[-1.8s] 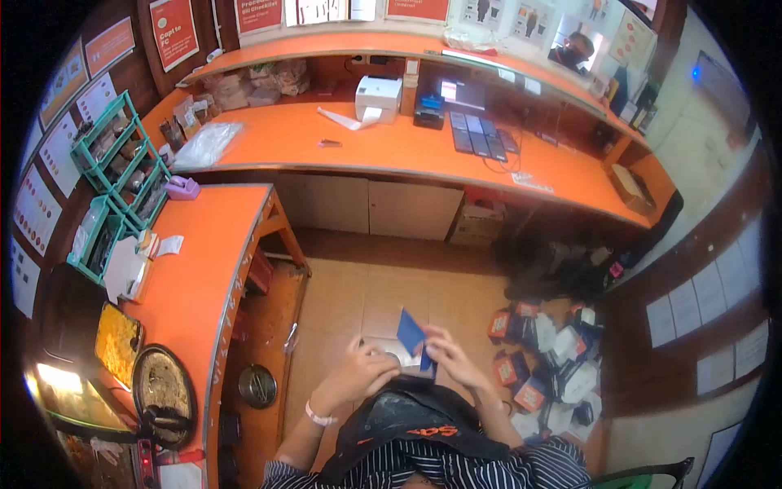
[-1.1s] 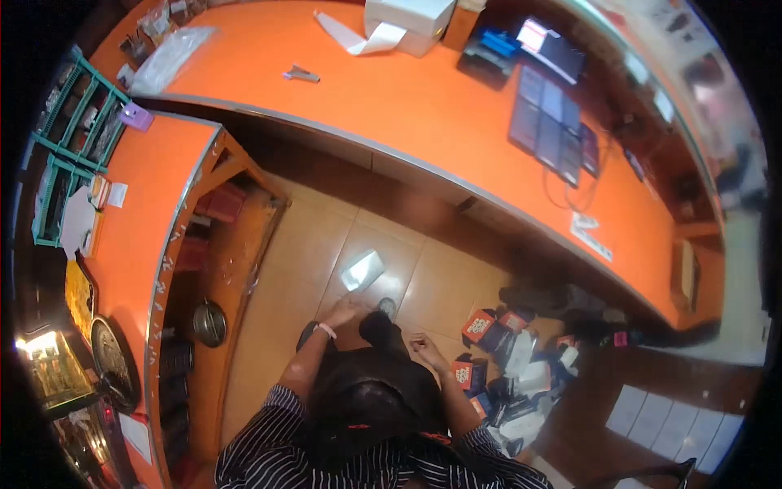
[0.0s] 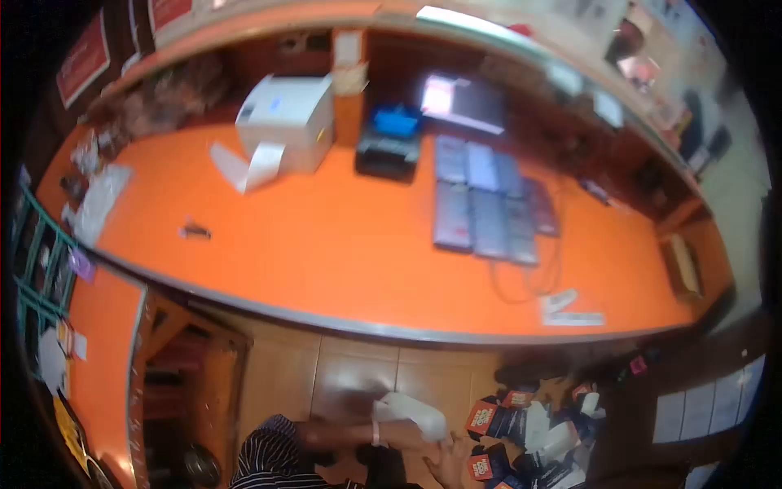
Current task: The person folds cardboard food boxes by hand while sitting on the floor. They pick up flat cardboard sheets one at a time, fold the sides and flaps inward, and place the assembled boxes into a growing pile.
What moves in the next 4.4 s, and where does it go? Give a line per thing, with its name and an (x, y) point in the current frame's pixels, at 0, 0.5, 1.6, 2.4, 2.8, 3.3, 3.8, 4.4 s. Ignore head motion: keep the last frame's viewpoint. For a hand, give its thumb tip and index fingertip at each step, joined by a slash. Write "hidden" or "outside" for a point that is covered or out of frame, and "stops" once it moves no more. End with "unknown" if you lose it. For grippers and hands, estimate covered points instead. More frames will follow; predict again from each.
blue and orange cardboard food box: (411, 416) (610, 443) (640, 358) (622, 294) (615, 315) (608, 320) (643, 313) (635, 316)
left hand: (417, 453)/(428, 448) (476, 148)/(471, 117) (410, 143)/(372, 102) (608, 265)/(632, 215) (621, 266)/(624, 262) (614, 271)/(607, 262) (661, 282)/(656, 279) (644, 291)/(645, 287)
right hand: (430, 458)/(444, 435) (594, 464)/(615, 450) (657, 381)/(670, 374) (695, 268)/(689, 278) (672, 294)/(677, 277) (654, 303)/(656, 297) (684, 315)/(683, 304) (666, 292)/(667, 294)

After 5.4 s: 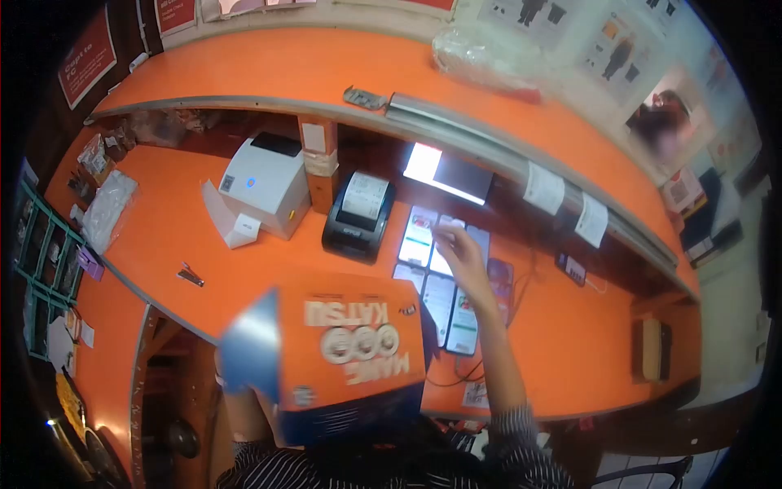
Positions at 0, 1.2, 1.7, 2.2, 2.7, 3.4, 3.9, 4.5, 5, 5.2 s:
blue and orange cardboard food box: (336, 357) (391, 294) (306, 285) (224, 366) (354, 391) outside outside outside outside outside
white paper receipt: (364, 196) (401, 227) (673, 230) (709, 184) hidden hidden hidden hidden hidden hidden
left hand: (316, 370)/(315, 346) (353, 258)/(354, 249) (289, 276)/(292, 270) (260, 359)/(252, 342) (351, 487)/(329, 460) unknown
right hand: (433, 247)/(434, 230) (421, 231)/(414, 223) (689, 221)/(686, 215) (690, 181)/(685, 175) (706, 213)/(705, 192) outside unknown

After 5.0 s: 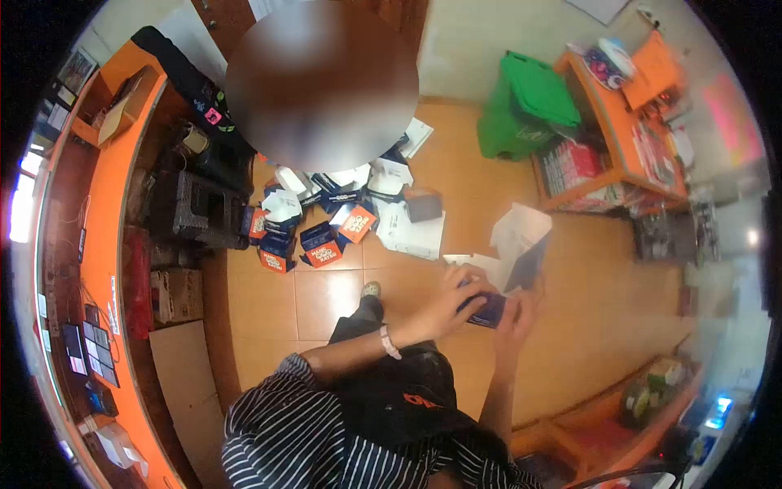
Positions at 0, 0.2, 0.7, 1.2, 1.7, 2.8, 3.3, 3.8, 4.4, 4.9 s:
blue and orange cardboard food box: (499, 275) (470, 235) (389, 181) stops
blue and orange cardboard food box: (412, 230) (412, 230) (412, 230) (413, 229) (434, 233) (448, 289) (453, 263) (452, 245) (426, 279) (422, 281)
left hand: (484, 307)/(490, 289) (459, 250)/(467, 214) (403, 241)/(408, 219) (414, 244)/(416, 243) (435, 240)/(435, 236) (441, 293)/(437, 284) (448, 271)/(445, 263) (423, 256)/(414, 241) (418, 284)/(419, 280) (419, 282)/(419, 273)
right hand: (514, 293)/(509, 298) (484, 219)/(486, 215) (436, 213)/(442, 201) (443, 237)/(448, 234) (462, 258)/(473, 252) (470, 304)/(467, 305) (470, 280)/(468, 283) (473, 270)/(469, 263) (440, 282)/(439, 277) (425, 285)/(426, 280)

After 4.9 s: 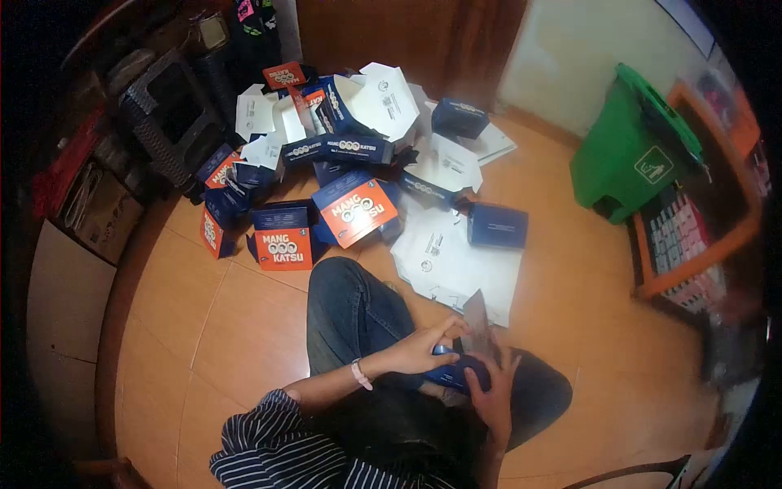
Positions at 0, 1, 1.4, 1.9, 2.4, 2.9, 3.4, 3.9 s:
blue and orange cardboard food box: (467, 355) (474, 344) (515, 323) (353, 82) (379, 105) stops
blue and orange cardboard food box: (458, 263) (458, 263) (458, 263) (458, 263) (465, 267) (504, 308) (482, 299) (567, 303)
left hand: (457, 357)/(465, 333) (464, 339)/(468, 322) (516, 377)/(533, 356) (450, 232)/(455, 196) (476, 302)/(475, 300) (501, 296)/(495, 300) (473, 304)/(473, 290) (536, 352)/(545, 332)
right hand: (469, 370)/(476, 358) (521, 365)/(524, 374) (544, 370)/(544, 384) (515, 357)/(545, 335) (508, 360)/(526, 345) (534, 311)/(544, 302) (525, 325)/(523, 327) (568, 353)/(555, 354)

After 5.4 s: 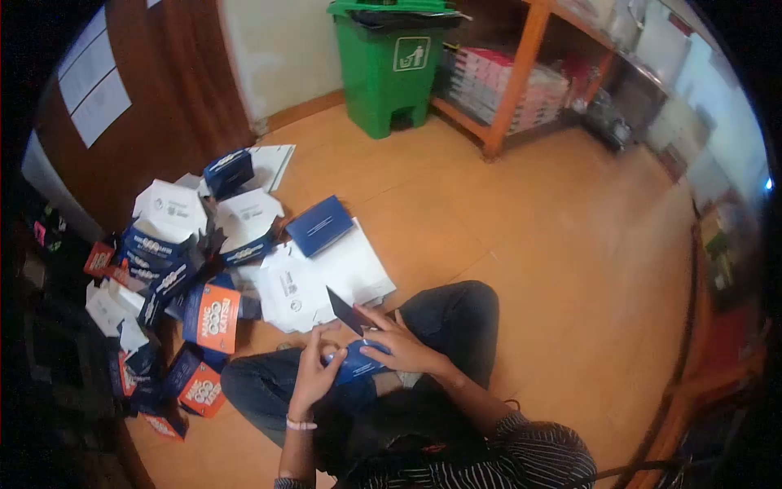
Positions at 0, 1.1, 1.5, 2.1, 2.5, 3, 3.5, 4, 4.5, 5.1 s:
blue and orange cardboard food box: (357, 342) (322, 315) (196, 234) (117, 275) stops
blue and orange cardboard food box: (324, 279) (324, 279) (324, 279) (321, 283) (330, 292) (349, 332) (348, 331) (329, 271) (354, 252) (373, 337)
left hand: (345, 354)/(337, 330) (323, 338)/(323, 327) (205, 307)/(164, 286) (359, 302)/(355, 294) (341, 290)/(344, 286) (340, 319)/(347, 330) (331, 353)/(317, 337) (349, 329)/(340, 317) (297, 326)/(276, 306) (351, 358)/(350, 348)
right hand: (363, 351)/(357, 335) (336, 329)/(333, 312) (290, 343)/(275, 309) (412, 301)/(419, 274) (383, 305)/(396, 282) (362, 293)/(363, 279) (366, 302)/(371, 303) (397, 297)/(398, 304) (445, 273)/(436, 270) (398, 337)/(390, 331)

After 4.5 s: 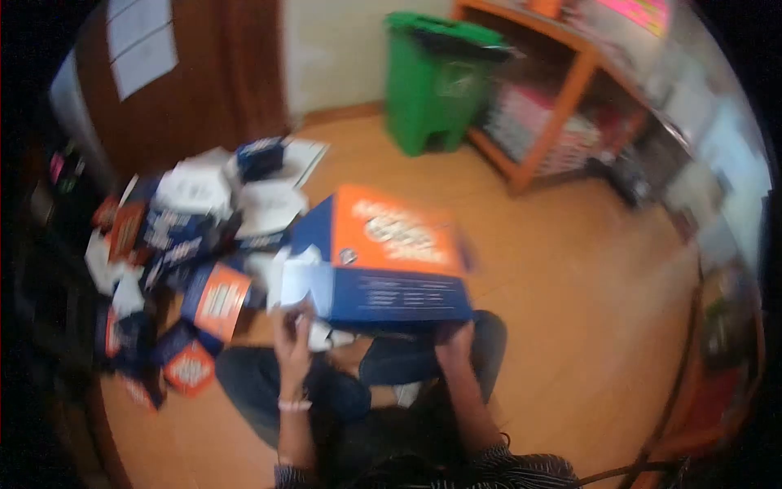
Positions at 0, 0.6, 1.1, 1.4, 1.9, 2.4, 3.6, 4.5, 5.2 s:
blue and orange cardboard food box: (381, 263) (398, 351) (390, 365) (407, 333) (383, 290) (114, 182) (120, 282) stops
blue and orange cardboard food box: (316, 297) (316, 297) (316, 297) (316, 297) (316, 297) (316, 297) (361, 286) (365, 281) (373, 319)
left hand: (312, 324)/(294, 301) (361, 366)/(363, 356) (362, 357)/(360, 345) (345, 353)/(333, 328) (377, 334)/(389, 316) (263, 258)/(242, 227) (361, 309)/(368, 296) (354, 291)/(363, 280) (356, 310)/(357, 295)
right hand: (465, 299)/(457, 294) (412, 353)/(405, 346) (386, 362)/(388, 355) (418, 334)/(426, 334) (404, 319)/(411, 327) (387, 316)/(392, 282) (373, 304)/(405, 276) (361, 300)/(389, 269) (396, 301)/(400, 282)

